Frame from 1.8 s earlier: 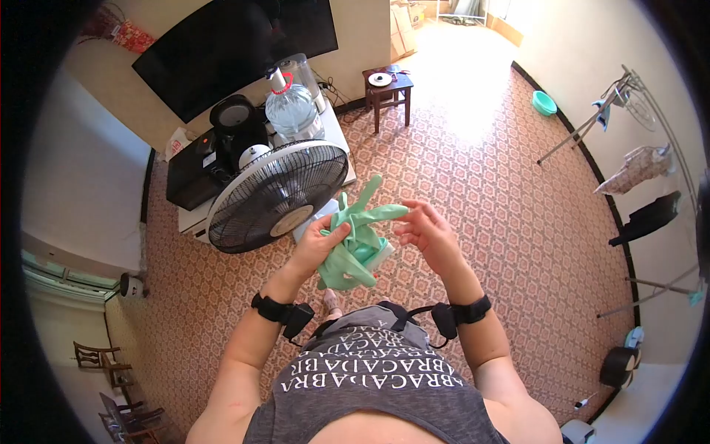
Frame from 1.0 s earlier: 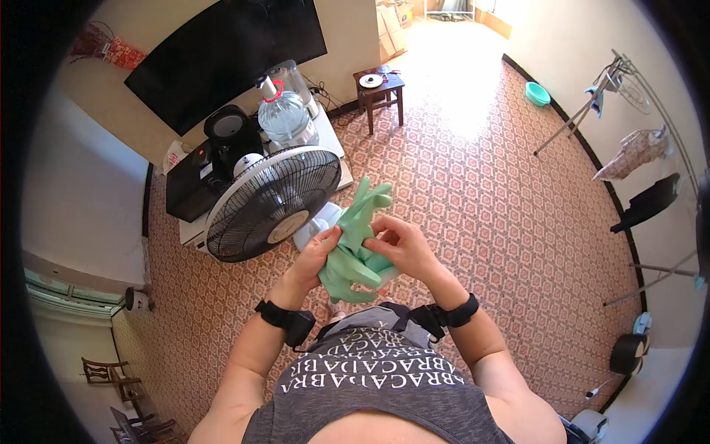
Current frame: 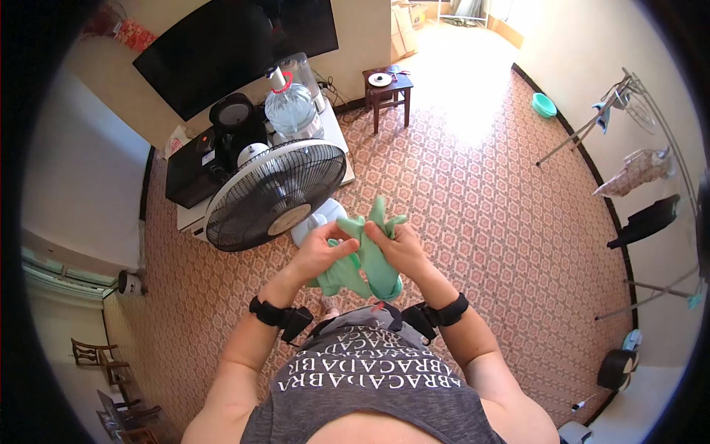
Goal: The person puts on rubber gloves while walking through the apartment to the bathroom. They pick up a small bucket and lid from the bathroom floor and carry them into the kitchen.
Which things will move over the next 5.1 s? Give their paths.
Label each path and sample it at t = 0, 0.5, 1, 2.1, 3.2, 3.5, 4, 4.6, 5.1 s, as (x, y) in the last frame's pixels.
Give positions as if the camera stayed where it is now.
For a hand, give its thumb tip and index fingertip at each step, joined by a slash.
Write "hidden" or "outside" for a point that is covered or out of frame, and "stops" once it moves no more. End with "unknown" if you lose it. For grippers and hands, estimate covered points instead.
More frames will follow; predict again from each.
green rubber glove: (341, 274) (330, 247) (337, 281) (322, 266) (341, 300) (350, 284) (338, 275) (334, 286) (374, 254)
green rubber glove: (377, 253) (375, 247) (374, 242) (337, 243) (383, 275) (401, 283) (373, 290) (362, 296) (356, 299)
left hand: (357, 240)/(358, 226) (310, 216)/(330, 219) (343, 254)/(343, 253) (313, 230)/(330, 236) (333, 309)/(343, 315) (337, 291)/(337, 296) (329, 264)/(322, 249) (333, 269)/(333, 268) (326, 244)/(339, 241)
right hand: (369, 222)/(369, 233) (357, 277)/(351, 244) (346, 245)/(351, 246) (379, 311)/(370, 309) (390, 271)/(381, 259) (371, 246)/(371, 235) (336, 257)/(342, 251) (323, 256)/(328, 249) (321, 257)/(329, 250)

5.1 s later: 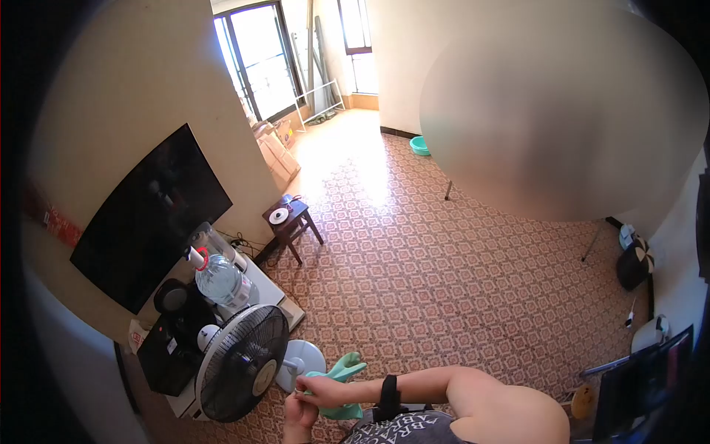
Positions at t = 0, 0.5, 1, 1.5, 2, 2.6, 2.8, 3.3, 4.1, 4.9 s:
green rubber glove: (338, 372) (334, 375) (309, 344) (302, 361) (303, 373) (312, 369) (310, 372) (303, 379) (311, 375) (286, 354)
green rubber glove: (344, 411) (343, 410) (346, 367) (338, 393) (357, 401) (350, 397) (346, 405) (351, 407) hidden (348, 401)
left hand: (299, 383)/(309, 376) (320, 393)/(320, 384) (296, 352)/(308, 341) (298, 350)/(306, 341) (325, 373)/(322, 363) (322, 391)/(324, 383) (319, 392)/(324, 385) (310, 385)/(317, 376) (297, 355)/(304, 343) (284, 348)/(289, 332)
right hand: (298, 395)/(302, 387) (303, 401)/(302, 394) (308, 391)/(306, 376) (316, 381)/(314, 374) (310, 394)/(309, 369) (307, 383)/(312, 378) (301, 388)/(305, 383) (301, 405)/(308, 383) (308, 409)/(306, 400) (305, 382)/(311, 377)

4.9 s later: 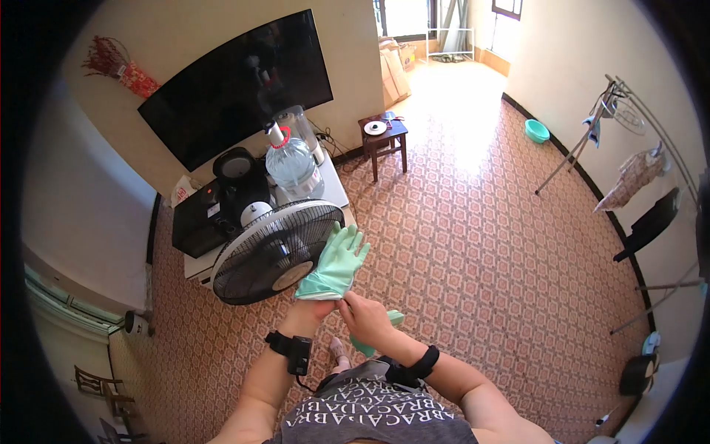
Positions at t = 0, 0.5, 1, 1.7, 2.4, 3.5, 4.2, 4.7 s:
green rubber glove: (333, 266) (332, 273) (339, 289) (340, 286) (329, 290) (337, 294) (321, 296) (317, 297)
green rubber glove: (368, 344) (371, 349) (377, 352) (377, 303) (376, 347) (365, 352) (359, 360) (355, 362)
right hand: (337, 304)/(346, 301) (333, 315)/(346, 312) (327, 326)/(347, 319) (324, 304)/(330, 295) (334, 311)/(347, 304) (334, 322)/(340, 315) (328, 333)/(336, 329) (325, 338)/(322, 332)

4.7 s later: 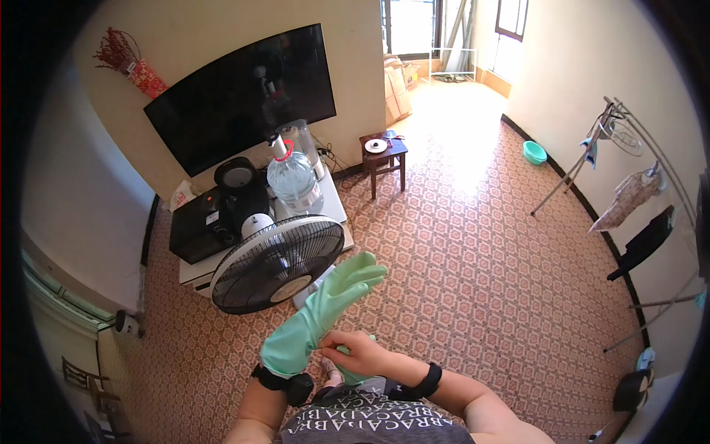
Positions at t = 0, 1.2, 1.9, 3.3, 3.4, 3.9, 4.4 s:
green rubber glove: (354, 375) (336, 375) (365, 335) (373, 334) (360, 367) (361, 360) (355, 364)
right hand: (325, 351)/(323, 344) (311, 335)/(303, 318) (316, 349)/(323, 343) (319, 356)/(325, 347) (322, 343)/(332, 331) (329, 333)/(335, 324) (328, 333)/(335, 330)

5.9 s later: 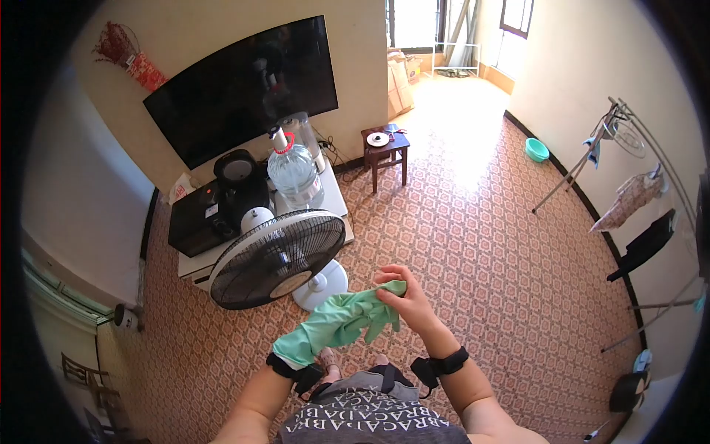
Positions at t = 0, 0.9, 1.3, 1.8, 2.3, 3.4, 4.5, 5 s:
green rubber glove: (315, 333) (322, 298) (317, 302) (322, 318) (331, 329) (351, 339) (347, 336) (345, 334)
green rubber glove: (376, 309) (354, 269) (346, 268) (365, 282) (378, 306) (391, 297) (393, 284) (383, 291)
left hand: (363, 306)/(372, 302) (322, 251)/(338, 249) (321, 252)/(340, 249) (332, 269)/(357, 273) (374, 298)/(376, 311) (391, 320)/(386, 324) (399, 319)/(376, 322) (389, 326)/(383, 323)
right hand: (378, 290)/(384, 266) (337, 336)/(326, 322) (335, 344)/(329, 339) (372, 292)/(377, 285) (381, 288)/(378, 287) (386, 307)/(381, 302) (381, 273)/(384, 263) (366, 286)/(373, 271)

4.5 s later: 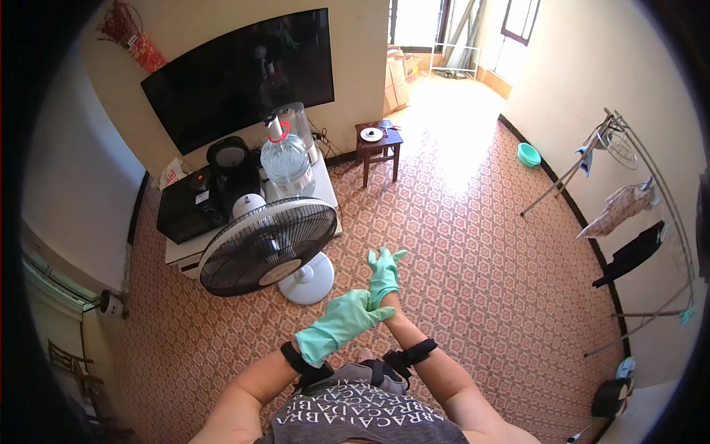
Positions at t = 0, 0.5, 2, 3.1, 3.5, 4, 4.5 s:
green rubber glove: (384, 275) (374, 281) (381, 286) (375, 279) (380, 277) (398, 279) (392, 262)
left hand: (391, 308)/(367, 311) (380, 316)/(373, 313) (377, 304)/(370, 316) (377, 304)/(366, 313) (381, 300)/(375, 311) (395, 318)/(387, 324) (390, 283)/(382, 293)
right hand: (372, 264)/(375, 254) (357, 276)/(363, 262) (369, 249)/(363, 245) (366, 288)/(365, 270) (369, 262)/(344, 233) (398, 242)/(380, 217) (389, 265)/(379, 264)

